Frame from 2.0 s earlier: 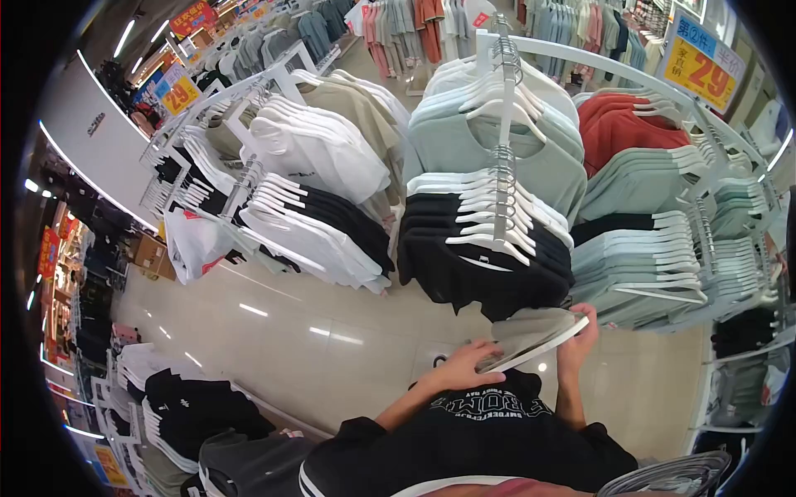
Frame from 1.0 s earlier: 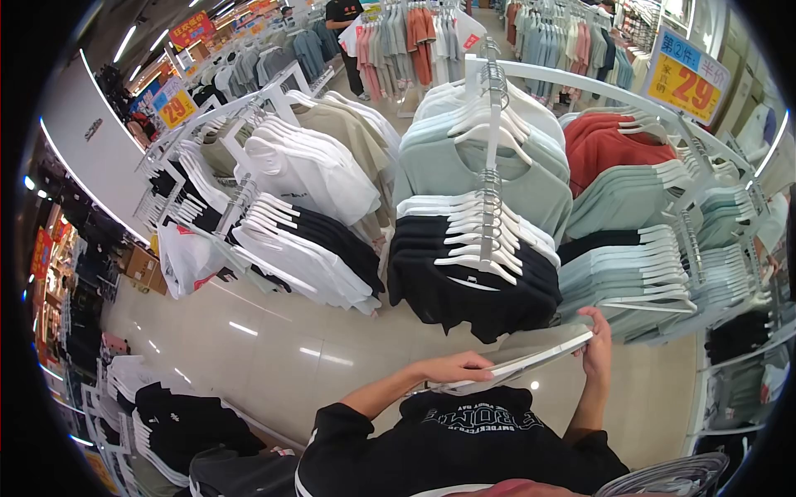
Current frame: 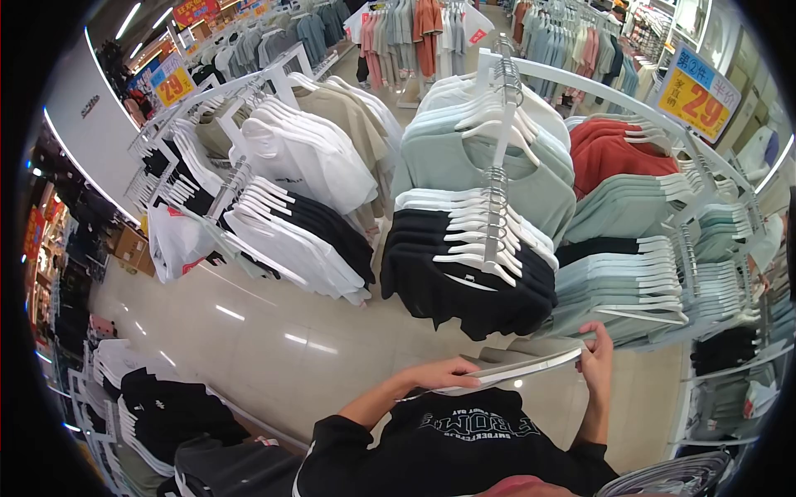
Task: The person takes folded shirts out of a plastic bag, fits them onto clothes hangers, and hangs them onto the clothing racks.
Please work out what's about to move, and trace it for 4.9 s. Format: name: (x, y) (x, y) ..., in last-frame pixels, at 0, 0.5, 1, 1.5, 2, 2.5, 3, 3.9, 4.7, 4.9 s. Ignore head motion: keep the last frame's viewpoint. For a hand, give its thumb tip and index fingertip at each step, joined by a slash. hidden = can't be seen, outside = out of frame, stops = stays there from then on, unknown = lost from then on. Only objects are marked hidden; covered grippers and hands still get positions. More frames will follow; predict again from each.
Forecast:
beige T-shirt: (525, 355) (518, 350) (492, 359) (486, 365) (486, 333) (474, 318) (468, 322) (466, 317) (460, 308) (460, 308)
white clothes hanger: (525, 368) (496, 367) (490, 364) (473, 367) (495, 293) (481, 286) (478, 283) (484, 280) stops
left hand: (478, 384)/(481, 384) (478, 373)/(473, 376) (483, 365)/(473, 373) (486, 346)/(464, 362) (454, 305)/(456, 287) (419, 292)/(422, 283) (422, 286)/(423, 274) (406, 284)/(406, 270) (346, 418)/(347, 420) (336, 426)/(341, 429)
right hand: (578, 347)/(583, 331) (574, 343)/(578, 329) (498, 372)/(504, 347) (511, 367)/(510, 358) (535, 324)/(544, 319) (528, 315)/(538, 309) (534, 328)/(538, 321) (529, 311)/(532, 302) (429, 353)/(431, 346) (392, 347)/(396, 341)

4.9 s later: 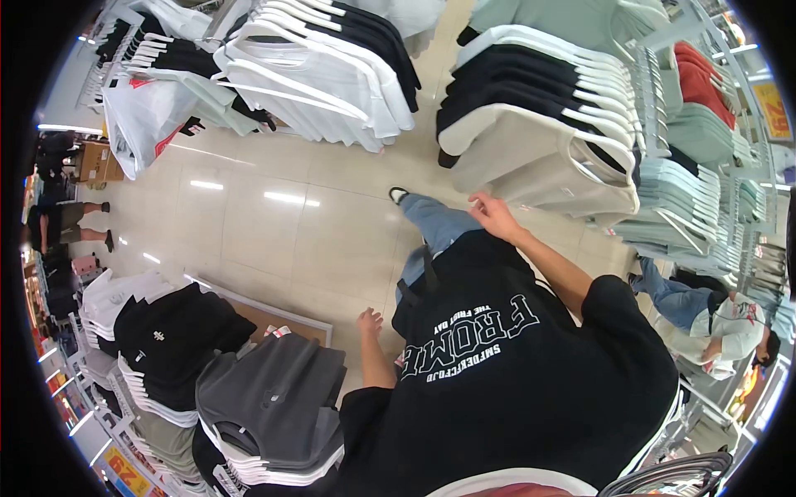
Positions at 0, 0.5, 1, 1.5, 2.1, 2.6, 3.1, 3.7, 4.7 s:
light gray printed T-shirt: hidden (120, 142) (120, 142) (125, 122) (101, 159) (151, 119) (147, 104) (139, 132) (123, 102)
left hand: (370, 306)/(373, 308) (249, 210)/(255, 209) (134, 177)/(134, 172) (135, 130)/(127, 127) (89, 170)/(94, 151) (126, 118)/(137, 107) (152, 127)/(154, 104) (142, 129)/(153, 117) (95, 103)/(100, 96)
right hand: (470, 210)/(472, 202) (305, 190)/(307, 184) (263, 165)/(269, 161) (241, 179)/(249, 177) (137, 156)/(142, 125) (150, 130)/(162, 106) (114, 120)/(118, 108) (125, 148)/(121, 137) (166, 91)/(166, 82)

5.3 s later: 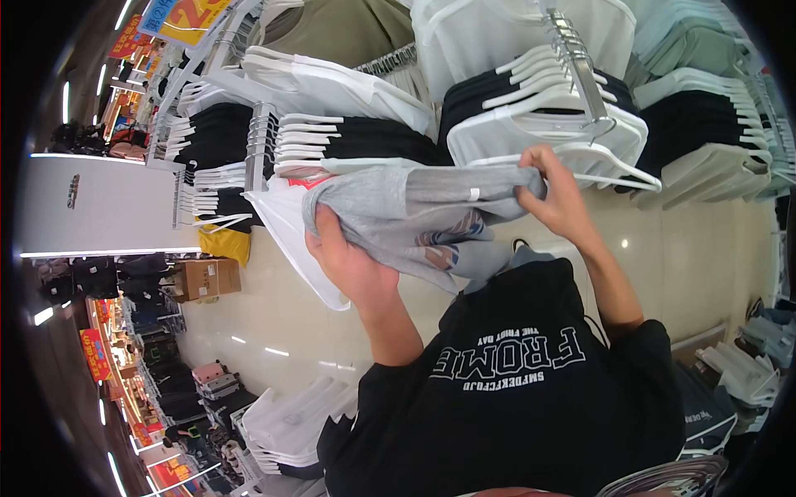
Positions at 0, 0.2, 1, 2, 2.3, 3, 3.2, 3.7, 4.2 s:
light gray printed T-shirt: (423, 217) (429, 219) (642, 309) (737, 373) (767, 335) hidden hidden hidden hidden
left hand: (316, 206)/(320, 182) (319, 203)/(323, 183) (585, 313)/(593, 275) (737, 312)/(741, 318) (774, 292)/(776, 299) unknown
right hand: (521, 190)/(525, 163) (540, 183)/(537, 171) (644, 352)/(651, 341) (744, 401)/(751, 398) (758, 380)/(763, 375) (779, 341)/(780, 339) unknown

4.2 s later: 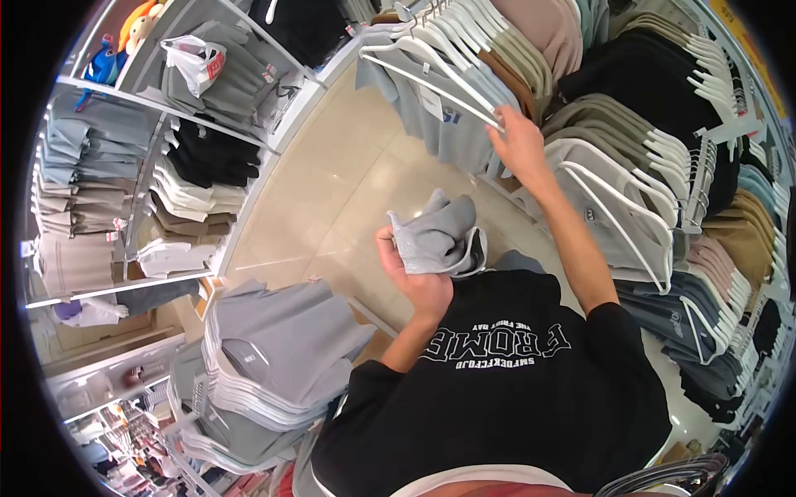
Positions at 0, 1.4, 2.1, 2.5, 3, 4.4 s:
light gray printed T-shirt: (438, 236) (419, 161) (440, 159) (478, 158) (493, 163) (535, 215)
white clothes hanger: (429, 72) (544, 167) (534, 199) (537, 213) (547, 214) (534, 215)
left hand: (410, 236)/(406, 231) (406, 98)/(405, 99) (444, 104)/(440, 108) (510, 118)/(504, 119) (560, 128)/(562, 116) (497, 181)/(505, 190)
right hand: (490, 128)/(499, 114) (633, 209)/(636, 224) (640, 249)/(646, 253) (630, 262)/(637, 266) (611, 253)/(617, 257) (629, 203)/(636, 184)

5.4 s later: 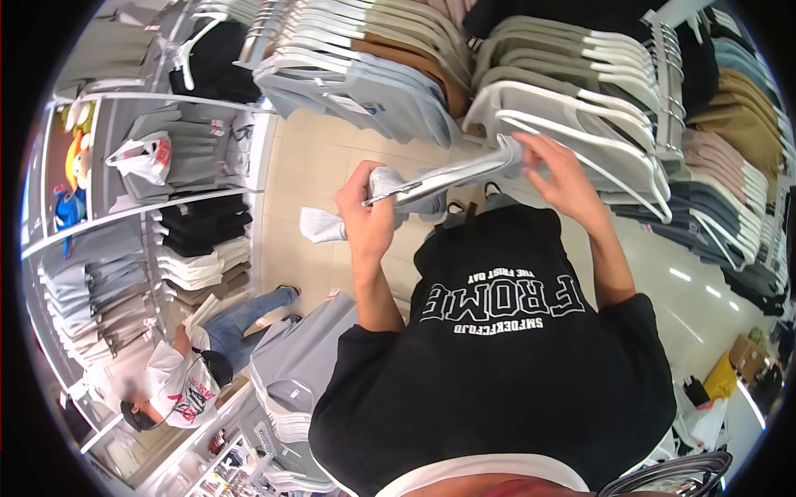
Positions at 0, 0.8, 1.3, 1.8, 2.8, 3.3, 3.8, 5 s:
light gray printed T-shirt: (423, 193) (380, 137) (330, 106) (341, 112) (375, 111) (375, 111) (375, 111) hidden
white clothes hanger: (442, 178) (341, 96) (280, 73) (300, 78) (321, 77) (321, 77) hidden hidden
left hand: (386, 184)/(390, 177) (294, 111)/(290, 99) (263, 92)/(261, 83) (258, 101)/(258, 94) (345, 186)/(341, 194) (408, 142)/(406, 137) (512, 215)/(507, 204) (656, 286)/(650, 282)
right hand: (527, 179)/(520, 147) (450, 120)/(454, 109) (361, 92)/(372, 83) (424, 109)/(427, 106) (472, 257)/(485, 262) (500, 299)/(500, 299) (494, 349)/(489, 348) (590, 374)/(585, 373)

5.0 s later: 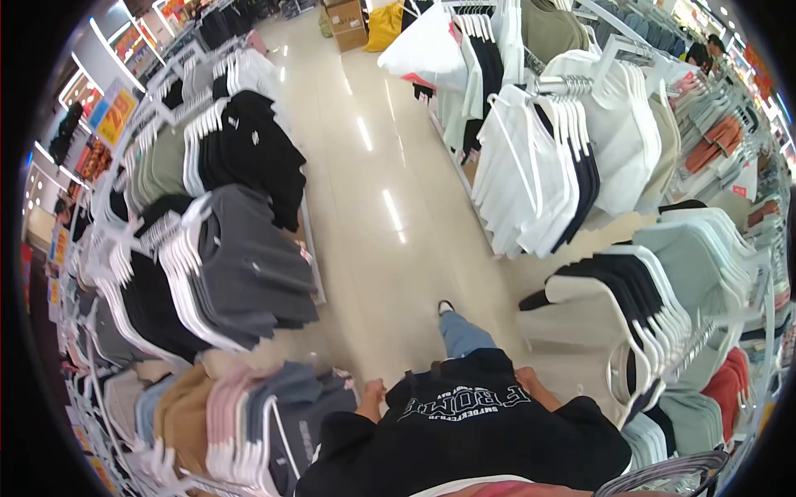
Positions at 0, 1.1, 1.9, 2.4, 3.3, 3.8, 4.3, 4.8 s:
white T-shirt: hidden hidden (442, 54) (418, 43) (360, 22) (347, 7) outside outside
left hand: (381, 376)/(384, 381) (322, 185)/(327, 188) (312, 159)/(316, 162) (320, 114)/(323, 118) (376, 40)/(388, 51) (345, 9)/(355, 9) outside outside
right hand: (513, 367)/(515, 373) (406, 65)/(405, 66) (416, 62)/(422, 57) (424, 64)/(434, 60) outside (368, 9)/(374, 9) (351, 23)/(361, 24) (355, 22)/(358, 19)

